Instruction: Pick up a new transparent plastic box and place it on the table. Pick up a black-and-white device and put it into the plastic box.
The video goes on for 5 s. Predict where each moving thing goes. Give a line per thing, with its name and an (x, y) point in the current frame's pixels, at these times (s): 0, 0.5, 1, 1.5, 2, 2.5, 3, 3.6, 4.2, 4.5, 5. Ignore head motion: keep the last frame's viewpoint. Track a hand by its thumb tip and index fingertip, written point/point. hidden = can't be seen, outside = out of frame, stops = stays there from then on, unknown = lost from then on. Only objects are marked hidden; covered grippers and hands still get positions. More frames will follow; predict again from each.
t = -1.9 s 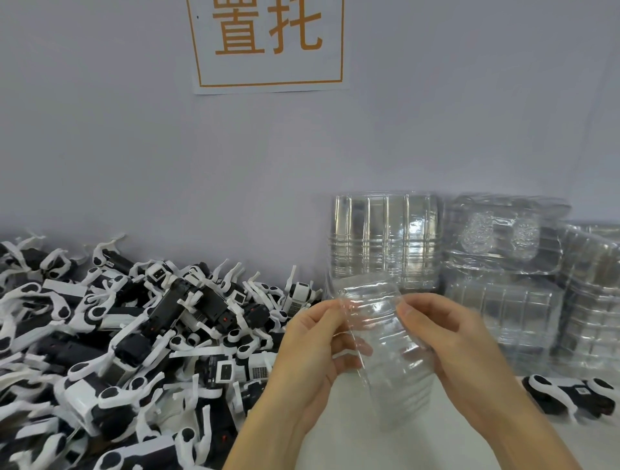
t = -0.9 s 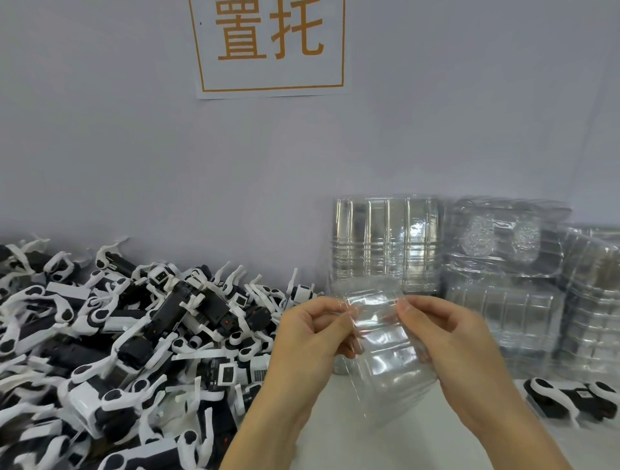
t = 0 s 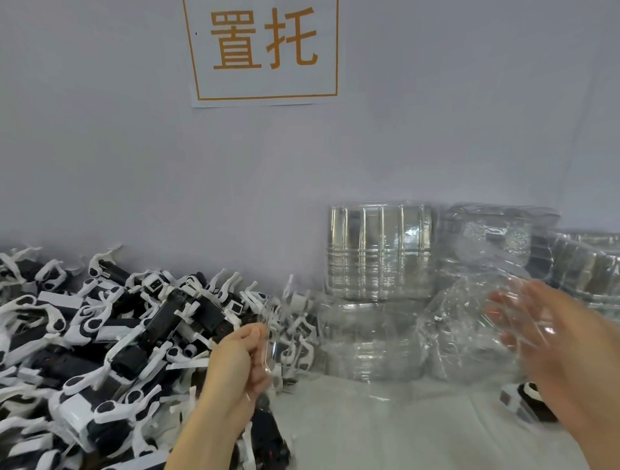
clear plastic tray: (339, 357) (378, 383) (382, 394) (384, 398) (385, 404) (383, 410) (372, 421) (368, 421) stops
clear plastic tray: (484, 325) (453, 242) (425, 172) (385, 200) stops
black-and-white robot dog toy: (267, 436) (267, 436) (267, 436) (267, 436) (267, 436) (267, 436) (270, 443) (275, 430) (308, 332) (360, 328) (358, 344)
left hand: (258, 335)/(269, 336) (314, 329)/(314, 369) (335, 333)/(312, 335) (349, 355)/(328, 339) (345, 363)/(335, 347) (349, 364)/(324, 342) (282, 351)/(283, 338) (271, 371)/(273, 367) (267, 323)/(254, 316) (324, 333)/(304, 326) (325, 317)/(334, 309)

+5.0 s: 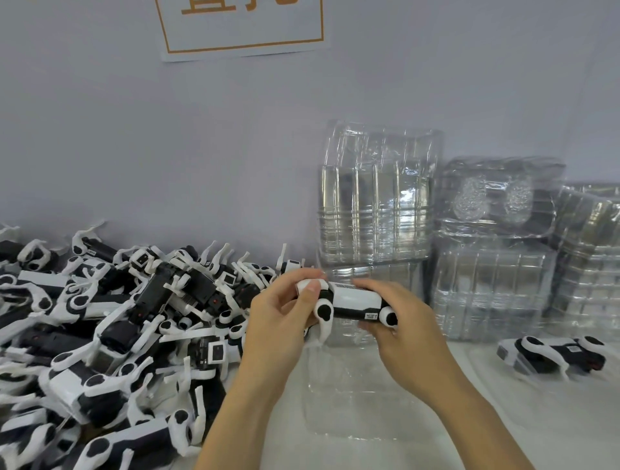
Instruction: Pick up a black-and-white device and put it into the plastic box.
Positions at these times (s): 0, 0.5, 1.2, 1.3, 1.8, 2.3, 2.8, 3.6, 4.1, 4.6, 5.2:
black-and-white robot dog toy: (349, 301) (370, 298) (354, 322) (351, 319) (345, 326) (350, 345) (343, 348) (347, 349) (347, 352) (348, 355) (347, 359)
left hand: (317, 280)/(327, 272) (321, 315)/(323, 303) (324, 354)/(324, 324) (326, 354)/(323, 324) (328, 354)/(326, 326) (328, 348)/(318, 321) (313, 347)/(313, 327) (318, 326)/(319, 321) (316, 333)/(318, 322) (317, 343)/(317, 324) (318, 352)/(317, 324)
right hand: (359, 322)/(352, 284) (371, 310)/(366, 278) (356, 333)/(350, 317) (355, 330)/(342, 304) (345, 336)/(335, 307) (355, 355)/(341, 330) (348, 361)/(339, 347) (350, 357)/(331, 339) (349, 362)/(336, 351) (352, 359)/(335, 346) (351, 358)/(338, 356)

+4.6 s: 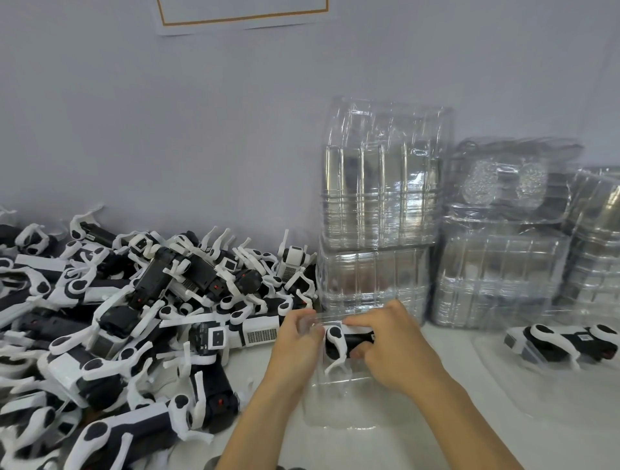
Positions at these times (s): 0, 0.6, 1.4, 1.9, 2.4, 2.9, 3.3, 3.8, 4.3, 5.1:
black-and-white robot dog toy: (351, 341) (349, 345) (349, 345) (363, 345) (363, 344) (363, 346) (362, 344) (354, 347) (354, 345) (363, 345)
left hand: (319, 329)/(320, 311) (320, 338)/(320, 310) (336, 325)/(320, 307) (332, 329)/(320, 308) (334, 327)/(320, 307) (333, 326)/(321, 308) (333, 323)/(320, 308) (314, 310)/(322, 310) (315, 312)/(321, 308) (327, 323)/(322, 307)
right hand: (355, 346)/(338, 333) (354, 345)/(341, 343) (324, 351)/(329, 335) (385, 334)/(386, 323) (383, 333)/(388, 327) (393, 345)/(385, 324) (385, 337)/(381, 318) (330, 335)/(320, 341) (356, 335)/(338, 338) (388, 327)/(385, 317)

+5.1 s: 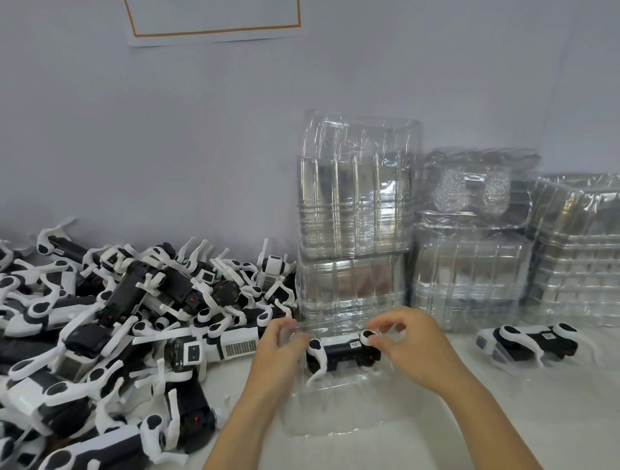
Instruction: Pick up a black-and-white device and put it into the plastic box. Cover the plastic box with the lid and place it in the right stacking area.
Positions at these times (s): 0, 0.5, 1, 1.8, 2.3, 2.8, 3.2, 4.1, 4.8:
clear plastic tray: (343, 378) (342, 378) (340, 381) (339, 382) (342, 378) (347, 364) (284, 288) (267, 282) (296, 303)
black-and-white robot dog toy: (342, 353) (343, 353) (338, 354) (338, 353) (349, 355) (346, 344) (294, 276) (292, 271) (316, 289)
left hand: (306, 333)/(301, 316) (326, 338)/(331, 324) (324, 341)/(331, 333) (324, 337)/(329, 328) (381, 388)/(358, 333) (371, 382)/(354, 327) (277, 274)/(294, 272) (247, 272)/(287, 274) (273, 282)/(300, 280)
right hand: (366, 335)/(362, 324) (358, 332)/(355, 336) (329, 349)/(353, 381) (344, 338)/(346, 354) (376, 311)/(368, 319) (413, 278)/(399, 281) (366, 274)/(356, 267) (314, 305)/(307, 293) (340, 270)/(332, 245)

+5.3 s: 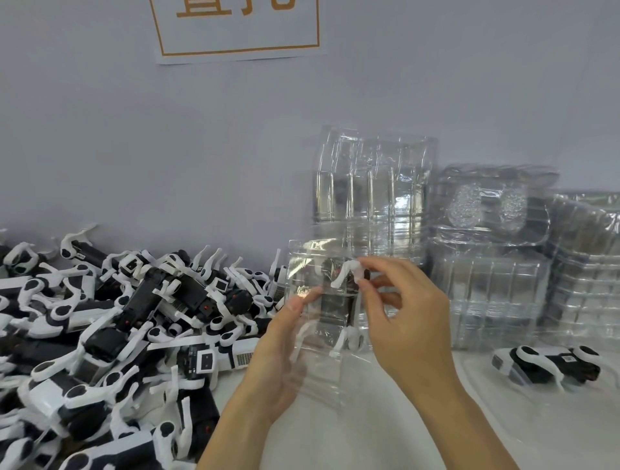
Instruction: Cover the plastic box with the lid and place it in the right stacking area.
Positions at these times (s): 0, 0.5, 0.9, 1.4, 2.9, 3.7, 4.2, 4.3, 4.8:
clear plastic tray: (325, 315) (326, 310) (350, 318) (359, 358) (375, 374) (549, 329) (565, 352) (563, 352) (585, 356)
black-and-white robot dog toy: (338, 302) (333, 301) (337, 310) (357, 347) (377, 352) (551, 300) (563, 324) (561, 323) (581, 326)
left hand: (302, 297)/(326, 288) (308, 297)/(326, 288) (342, 335)/(330, 309) (382, 397)/(359, 338) (331, 321)/(329, 318) (490, 273)/(472, 281) (498, 295)/(495, 290) (493, 295)/(481, 289) (513, 310)/(495, 302)
right hand: (362, 276)/(355, 262) (363, 280)/(354, 260) (407, 275)/(388, 276) (377, 315)/(389, 294) (416, 328)/(422, 308) (609, 271)/(588, 272) (615, 304)/(599, 306) (617, 302)/(602, 306) outside/(616, 302)

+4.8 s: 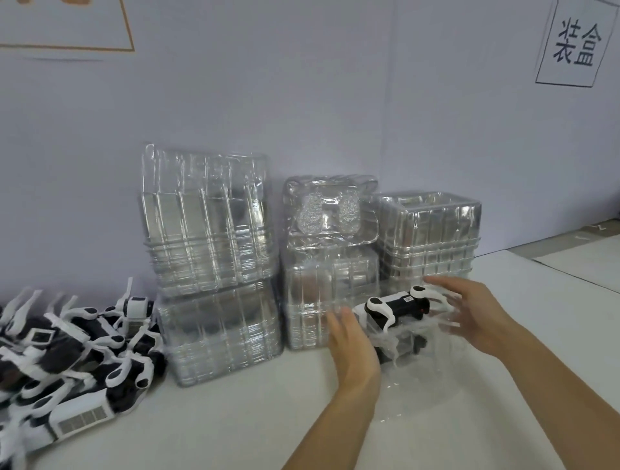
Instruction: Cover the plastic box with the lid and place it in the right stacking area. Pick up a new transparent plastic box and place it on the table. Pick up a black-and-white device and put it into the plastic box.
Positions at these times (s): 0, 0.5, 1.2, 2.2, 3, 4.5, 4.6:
clear plastic tray: (402, 331) (392, 322) stops
clear plastic tray: (205, 186) (205, 186) (196, 156) (191, 327) (199, 429) (218, 418) (217, 417)
black-and-white robot dog toy with barcode: (60, 422) (60, 422) (60, 422) (60, 422) (60, 422) (54, 332) (45, 327)
left hand: (343, 305)/(337, 299) (294, 282)/(296, 281) (225, 159)/(196, 132) (123, 339)/(118, 321) (137, 395)/(137, 399) (47, 320)/(20, 323) (18, 311)/(2, 317)
right hand: (431, 282)/(419, 282) (437, 230)/(421, 223) (230, 128)/(238, 116) (247, 336)/(250, 294) (243, 378)/(256, 331) (263, 365)/(267, 334) (266, 353)/(270, 328)

